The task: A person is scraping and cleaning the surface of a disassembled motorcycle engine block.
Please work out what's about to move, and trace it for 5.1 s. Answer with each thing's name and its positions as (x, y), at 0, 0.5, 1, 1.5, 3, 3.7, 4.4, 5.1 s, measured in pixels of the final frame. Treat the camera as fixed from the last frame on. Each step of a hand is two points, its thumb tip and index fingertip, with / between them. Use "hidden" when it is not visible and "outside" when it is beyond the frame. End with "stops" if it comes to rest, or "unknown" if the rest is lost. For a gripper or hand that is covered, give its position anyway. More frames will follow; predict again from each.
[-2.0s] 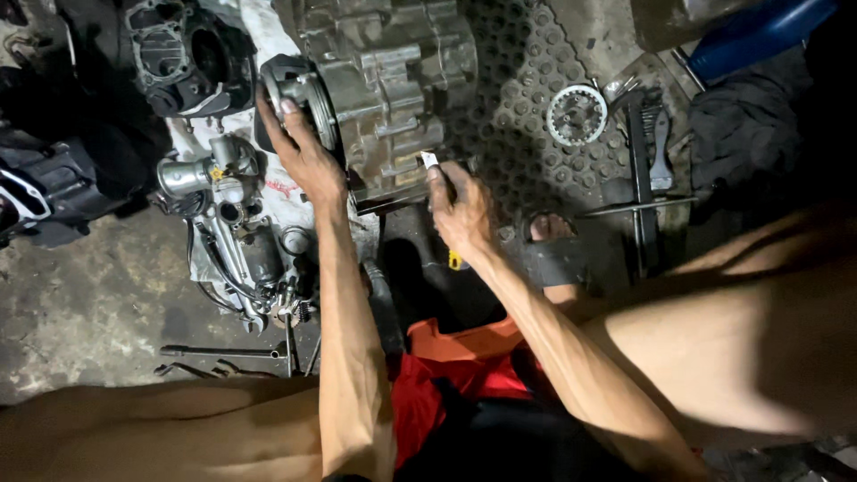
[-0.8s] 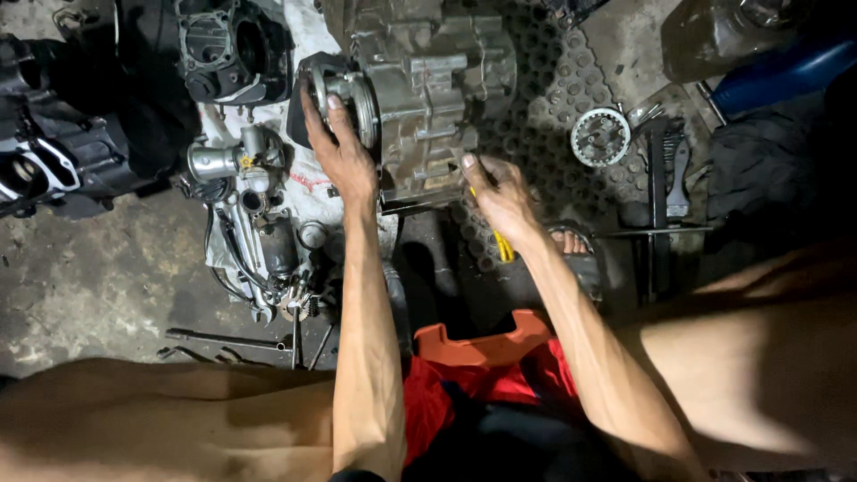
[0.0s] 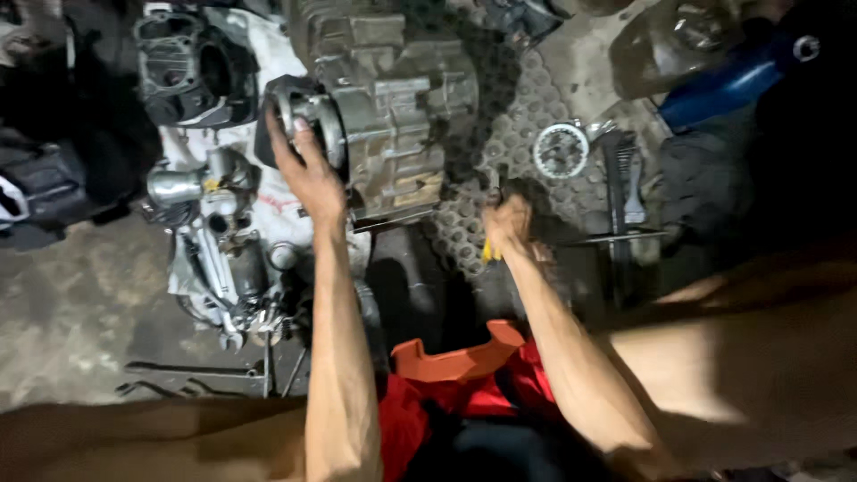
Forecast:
wire brush with dark grey handle: (632, 181) (632, 181) (631, 182) (265, 243) (344, 280) (351, 281) (288, 291) (427, 237)
left hand: (298, 114)/(266, 103) (300, 119)/(269, 105) (297, 122)/(266, 107) (300, 122)/(270, 108) (305, 126)/(274, 109) (302, 131)/(272, 115) (305, 129)/(273, 113) (299, 117)/(269, 106)
right hand: (494, 192)/(502, 202) (579, 216)/(588, 220) (625, 205)/(635, 203) (399, 219)/(392, 210) (454, 218)/(447, 208) (471, 218)/(461, 211) (435, 210)/(431, 209) (486, 188)/(483, 181)

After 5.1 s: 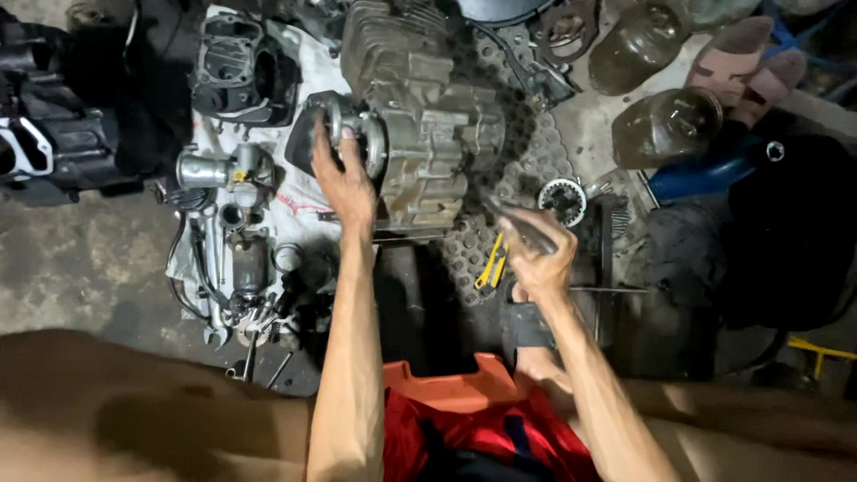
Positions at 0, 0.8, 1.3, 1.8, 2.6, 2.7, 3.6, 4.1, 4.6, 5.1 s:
wire brush with dark grey handle: (517, 226) (484, 250) (467, 235) (476, 237) (469, 260) (431, 251) (503, 238) (506, 231) (452, 246) (494, 243)
right hand: (507, 221)/(506, 214) (475, 256)/(471, 246) (463, 245)/(449, 237) (472, 244)/(459, 238) (468, 248)/(457, 240) (437, 275)/(413, 265) (484, 238)/(475, 230) (484, 231)/(475, 223) (453, 282)/(439, 260) (478, 242)/(474, 235)

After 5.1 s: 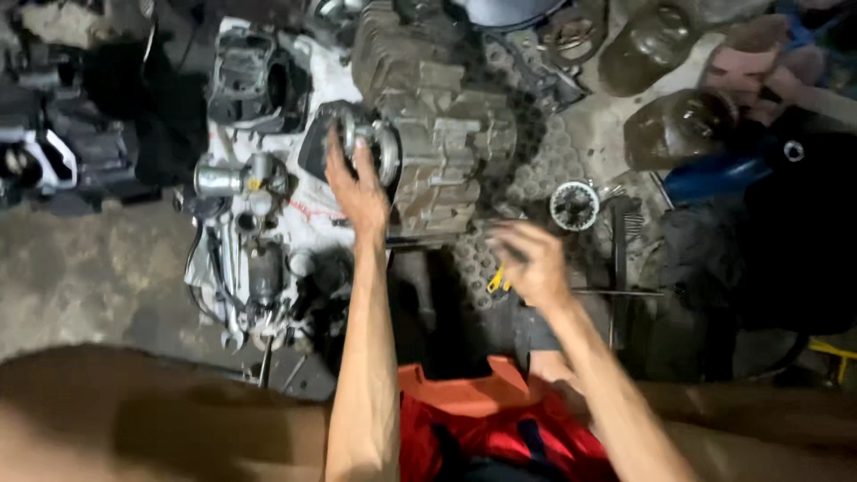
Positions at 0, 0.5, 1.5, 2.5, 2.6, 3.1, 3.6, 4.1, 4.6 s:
yellow utility knife: (501, 273) (501, 273) (514, 254) (482, 275) (482, 276) (457, 273) (456, 268) (457, 272) (463, 268)
wire brush with dark grey handle: (506, 245) (571, 223) (602, 228) stops
left hand: (360, 140)/(334, 125) (357, 142)/(328, 127) (439, 234)/(374, 222) (424, 241)/(379, 214) stops
right hand: (489, 244)/(486, 237) (546, 219)/(556, 216) (505, 244)/(517, 240) (478, 247)/(472, 243) (476, 246)/(473, 242) (442, 249)/(440, 245) (449, 242)/(444, 241) (445, 247)/(444, 245) (451, 242)/(449, 241)

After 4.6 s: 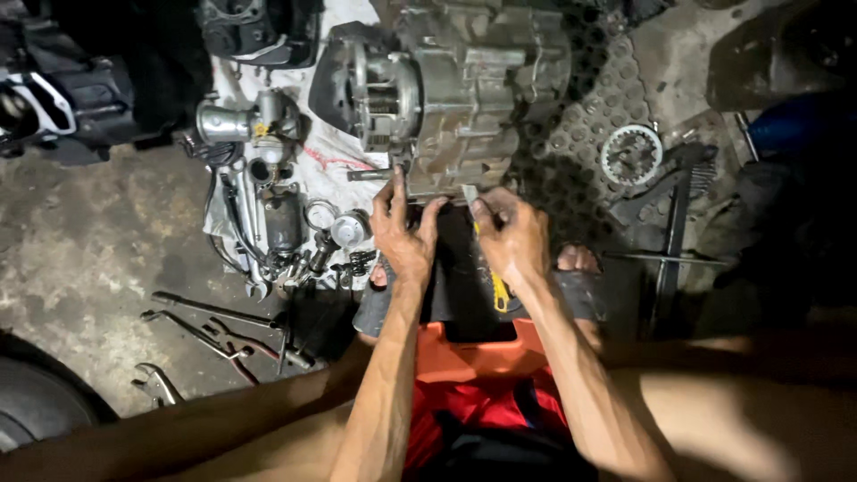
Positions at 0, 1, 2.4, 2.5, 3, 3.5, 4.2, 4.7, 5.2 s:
yellow utility knife: (486, 250) (474, 253) (487, 251) (481, 251) (467, 256) (463, 253) (452, 258) (467, 261) hidden
right hand: (478, 204)/(476, 202) (461, 208)/(461, 202) (475, 203)/(479, 196) (464, 204)/(468, 199) (451, 213)/(454, 205) (449, 205)/(456, 201) (437, 207)/(442, 196) (460, 214)/(467, 210) (453, 229)/(459, 217)

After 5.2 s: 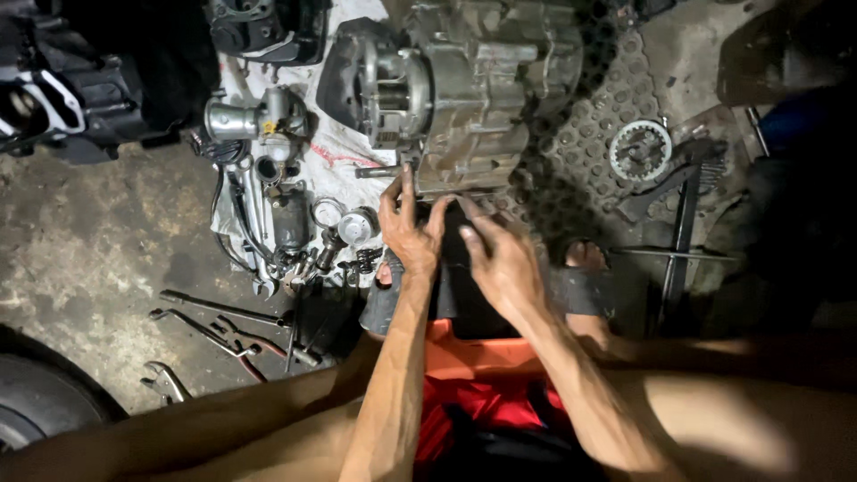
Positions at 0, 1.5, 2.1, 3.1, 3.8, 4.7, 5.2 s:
yellow utility knife: hidden (491, 224) (494, 231) (497, 227) (521, 190) stops
right hand: (462, 225)/(467, 213) (487, 221)/(483, 208) (472, 230)/(475, 200) (482, 222)/(477, 193) (506, 197)/(499, 182) stops

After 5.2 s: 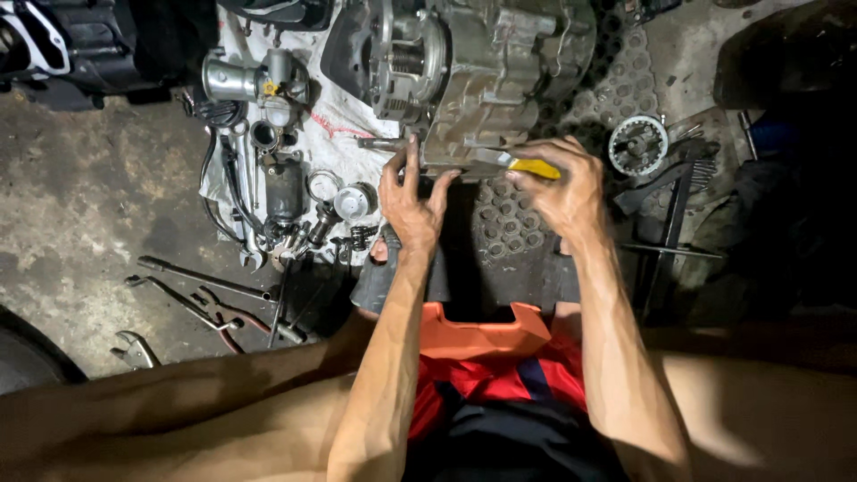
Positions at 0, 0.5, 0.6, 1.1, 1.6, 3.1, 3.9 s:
right hand: (504, 176)/(511, 156) (507, 180)/(509, 162) (509, 181)/(510, 161) (503, 179)/(504, 157) (503, 180)/(506, 159) (502, 181)/(501, 165) (523, 172)/(519, 153)

